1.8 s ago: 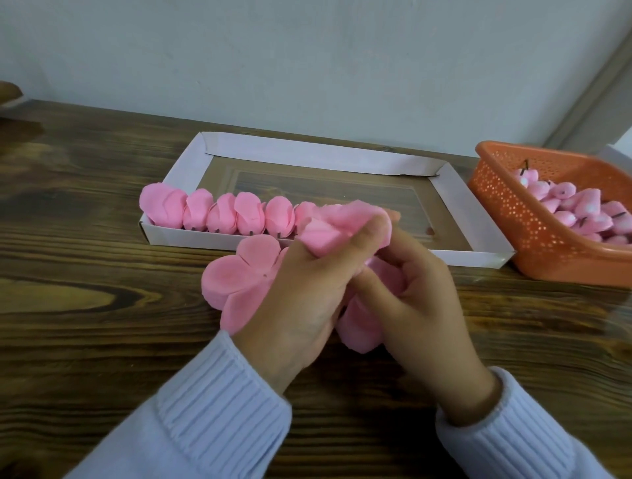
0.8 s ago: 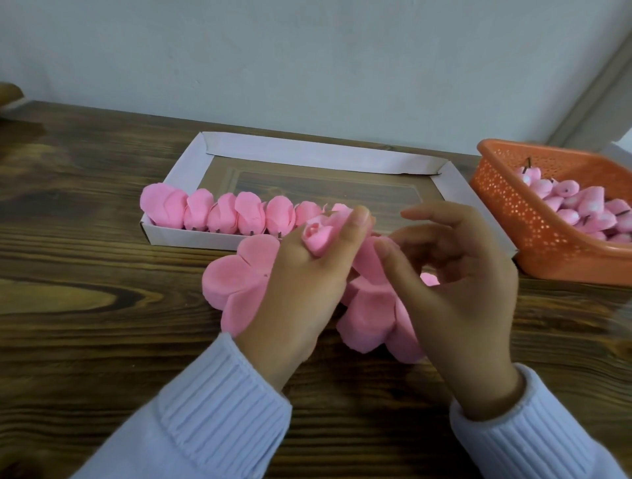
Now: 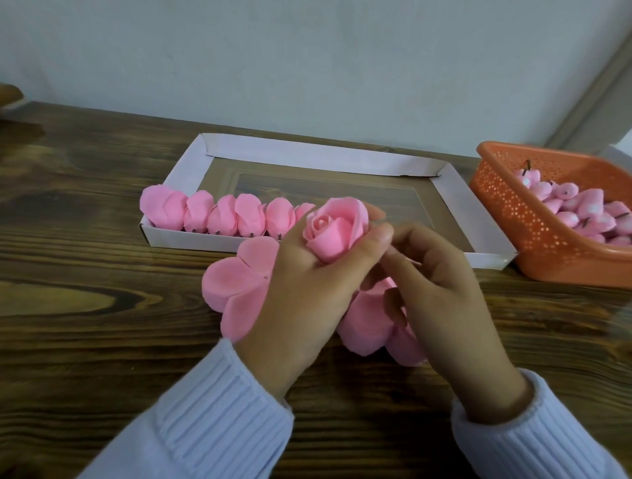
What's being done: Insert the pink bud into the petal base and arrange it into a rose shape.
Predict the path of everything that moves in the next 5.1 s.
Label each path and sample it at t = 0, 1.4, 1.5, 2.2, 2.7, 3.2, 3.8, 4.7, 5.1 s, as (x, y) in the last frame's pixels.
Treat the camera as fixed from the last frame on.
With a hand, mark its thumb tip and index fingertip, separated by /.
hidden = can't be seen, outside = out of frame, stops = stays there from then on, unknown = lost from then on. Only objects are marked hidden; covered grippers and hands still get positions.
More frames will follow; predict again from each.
pink foam rose: (336, 229) (333, 239) (331, 239) (332, 248) (334, 251) (243, 227) (227, 222) (232, 225) (233, 225)
pink five-petal sheet: (249, 281) (249, 281) (249, 281) (249, 281) (249, 281) (249, 281) (249, 281) (249, 281) (285, 285)
left hand: (389, 235)/(388, 223) (395, 223)/(398, 229) (398, 219)/(404, 215) (408, 230)/(399, 243) (390, 227)/(412, 241) (230, 171)/(234, 204) (201, 171)/(219, 195) (203, 175)/(228, 198) (203, 175)/(226, 199)
right hand: (377, 244)/(361, 247) (359, 260)/(330, 236) (360, 257)/(335, 262) (356, 257)/(319, 265) (360, 252)/(326, 268) (352, 251)/(340, 252) (284, 267)/(297, 244) (299, 252)/(304, 243) (307, 249)/(304, 245)

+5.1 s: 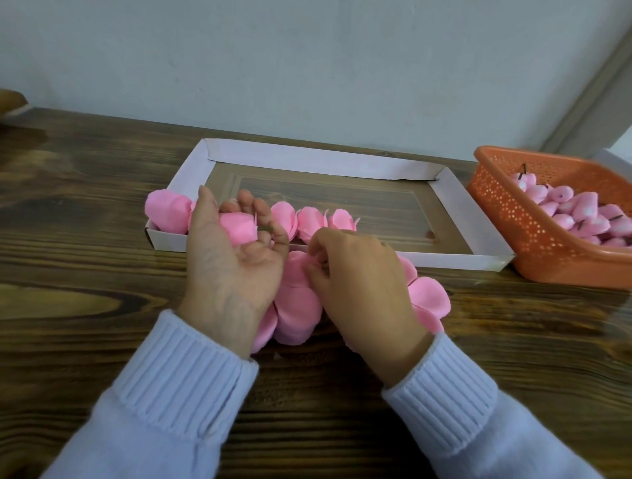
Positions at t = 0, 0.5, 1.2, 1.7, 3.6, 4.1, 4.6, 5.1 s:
pink foam rose: (238, 228) (237, 228) (237, 228) (239, 212) hidden (309, 236) (298, 223) (331, 216)
pink five-petal sheet: (291, 286) (291, 286) (289, 286) (332, 240) (335, 246) (346, 241) (347, 245) (373, 246)
left hand: (208, 180)/(232, 203) (209, 180)/(231, 204) (208, 182)/(231, 204) (201, 167)/(245, 182) (323, 206)/(361, 207) (331, 195)/(324, 156) (329, 181)/(318, 204) (381, 220)/(347, 181)
right hand: (309, 252)/(306, 247) (306, 253)/(304, 239) (297, 260)/(296, 267) (364, 211)/(350, 220) (374, 223)/(395, 192) (361, 237)/(342, 228) (332, 268)/(343, 231) (351, 241)/(346, 214)

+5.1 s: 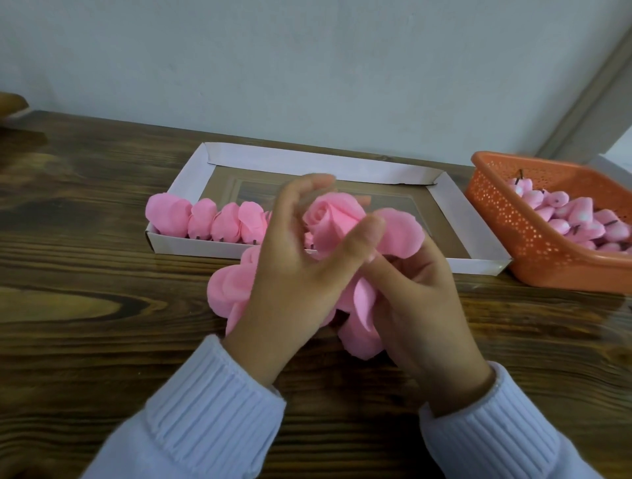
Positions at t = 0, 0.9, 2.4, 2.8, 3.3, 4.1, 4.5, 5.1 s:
pink foam rose: (331, 221) (331, 242) (315, 225) (324, 228) (334, 229) (314, 232) (301, 222) (328, 238)
pink five-petal sheet: (373, 252) (377, 252) (355, 264) (357, 259) (350, 275) (338, 288) (349, 258) (368, 258)
left hand: (380, 225)/(346, 186) (390, 239)/(394, 207) (361, 211)/(381, 221) (376, 222)/(384, 222) (392, 248)/(398, 223) (372, 222)/(389, 229) (355, 200)/(369, 202) (387, 219)/(395, 240)
right hand: (351, 246)/(346, 219) (355, 250)/(347, 223) (345, 252)/(357, 222) (339, 254)/(339, 223) (343, 250)/(334, 226) (344, 261)/(325, 241) (367, 237)/(372, 228) (374, 235)/(375, 229)

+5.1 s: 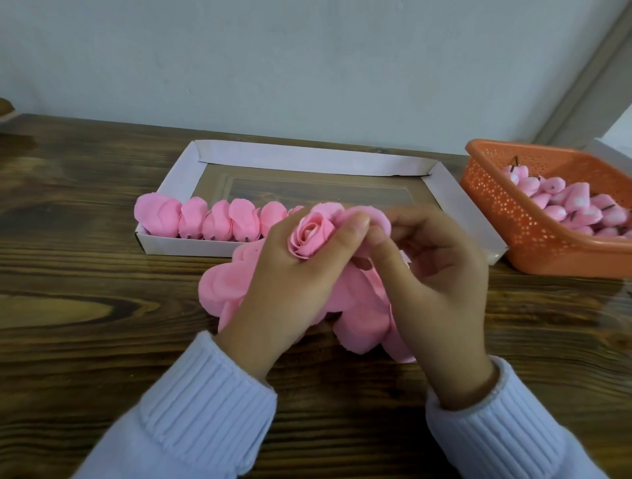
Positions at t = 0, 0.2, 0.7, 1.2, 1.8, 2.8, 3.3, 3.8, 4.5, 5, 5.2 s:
pink foam rose: (316, 232) (308, 226) (303, 217) (318, 225) (297, 218) (325, 233) (343, 242) (296, 218) (319, 225) (290, 217) (291, 217)
pink five-petal sheet: (357, 252) (348, 246) (333, 251) (343, 265) (342, 257) (367, 235) (383, 238) (346, 250) (364, 231) (342, 246) (340, 246)
left hand: (374, 211)/(383, 232) (360, 207)/(368, 229) (336, 196)/(351, 226) (387, 239)/(376, 213) (356, 212)/(368, 213) (375, 229)/(389, 234) (406, 249)/(394, 254) (331, 188)/(342, 227) (379, 238)/(379, 238) (334, 200)/(338, 221) (322, 197)/(329, 223)
right hand: (363, 227)/(364, 222) (368, 228)/(360, 223) (322, 250)/(330, 235) (333, 249)/(319, 228) (343, 247)/(315, 230) (366, 221)/(372, 216) (363, 229)/(375, 231) (317, 261)/(335, 230) (328, 260)/(321, 238) (338, 250)/(334, 242) (338, 247)/(341, 241)

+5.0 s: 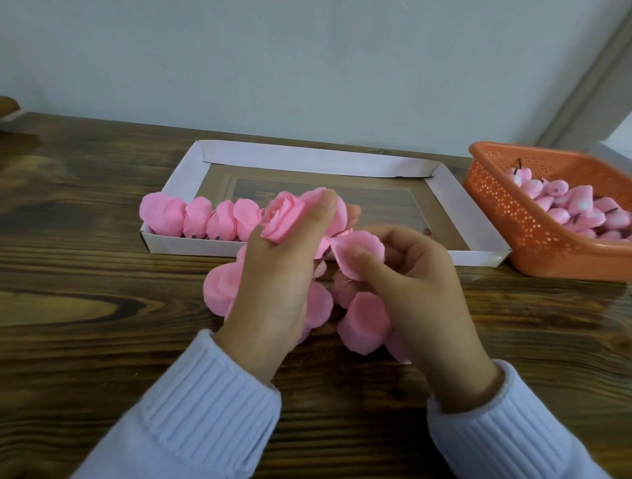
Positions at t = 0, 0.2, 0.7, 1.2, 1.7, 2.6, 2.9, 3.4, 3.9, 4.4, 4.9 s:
pink foam rose: (296, 217) (295, 218) (328, 228) (349, 246) (309, 220) (317, 235) (322, 240) (302, 234) (307, 233) (297, 238) (300, 238)
left hand: (340, 201)/(344, 222) (328, 198)/(335, 224) (379, 218)/(376, 225) (379, 274)/(391, 258) (374, 224)/(367, 220) (382, 227)/(388, 222) (401, 238)/(398, 230) (380, 219)/(377, 216) (380, 222)/(384, 225) (377, 208)/(372, 255) (372, 215)/(361, 252)
right hand: (344, 251)/(340, 243) (343, 248)/(346, 242) (373, 225)/(380, 226) (374, 231)/(347, 208) (362, 235)/(348, 213) (348, 246)/(317, 256) (346, 249)/(312, 270) (342, 257)/(308, 227) (345, 251)/(319, 266) (334, 251)/(308, 232) (327, 265)/(313, 239)

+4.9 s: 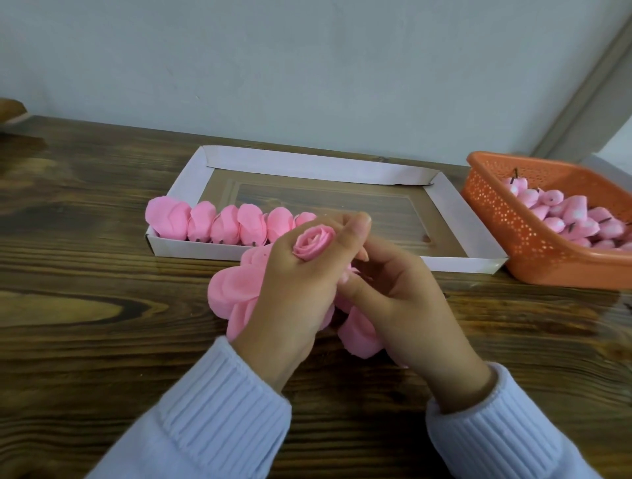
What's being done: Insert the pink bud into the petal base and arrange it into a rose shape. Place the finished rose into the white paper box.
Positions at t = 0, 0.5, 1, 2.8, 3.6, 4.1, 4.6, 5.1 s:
pink foam rose: (314, 243) (358, 197) (370, 233) (365, 233) stops
small pink foam bud: hidden hidden hidden hidden hidden (467, 219) (425, 260) (427, 261)
left hand: (375, 222)/(363, 257) (314, 184)/(300, 175) (259, 187)/(281, 201) (240, 193)/(281, 201) (253, 194)/(300, 206) (254, 196)/(301, 207) (256, 196)/(303, 208) (258, 198)/(305, 212)
right hand: (330, 270)/(317, 245) (348, 212)/(340, 216) (366, 233)/(376, 239) (559, 240)/(559, 237) unknown

